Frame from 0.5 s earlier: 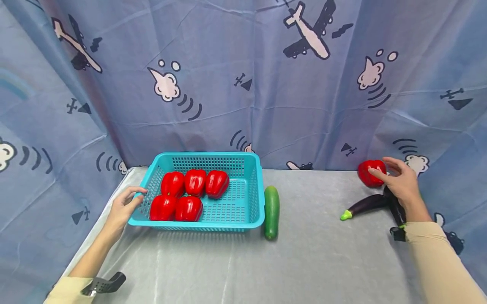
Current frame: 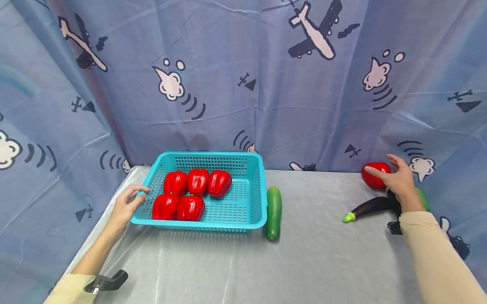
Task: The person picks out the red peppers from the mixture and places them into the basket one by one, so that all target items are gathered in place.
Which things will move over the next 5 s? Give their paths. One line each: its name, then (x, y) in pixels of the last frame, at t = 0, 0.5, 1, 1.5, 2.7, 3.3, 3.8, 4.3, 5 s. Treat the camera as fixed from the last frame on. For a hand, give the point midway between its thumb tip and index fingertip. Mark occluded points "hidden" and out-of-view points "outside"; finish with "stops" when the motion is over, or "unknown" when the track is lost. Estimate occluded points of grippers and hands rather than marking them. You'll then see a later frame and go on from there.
red bell pepper: (376, 176) (376, 175) (370, 167) (357, 166) (318, 185) (285, 184) (260, 184) (241, 185) (221, 196)
right hand: (387, 161) (383, 164) (379, 157) (362, 156) (323, 173) (293, 174) (270, 174) (250, 182) (229, 192)

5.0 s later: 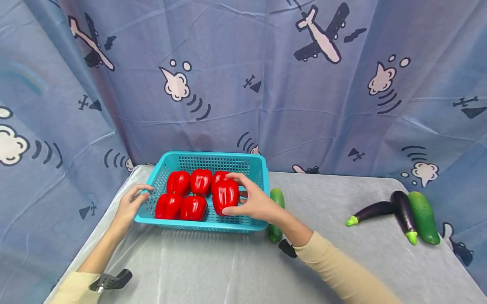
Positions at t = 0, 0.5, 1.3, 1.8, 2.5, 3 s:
red bell pepper: (225, 197) (218, 204) (221, 206) (221, 208) stops
right hand: (233, 193) (225, 200) (227, 202) (226, 206) (227, 206) (228, 199)

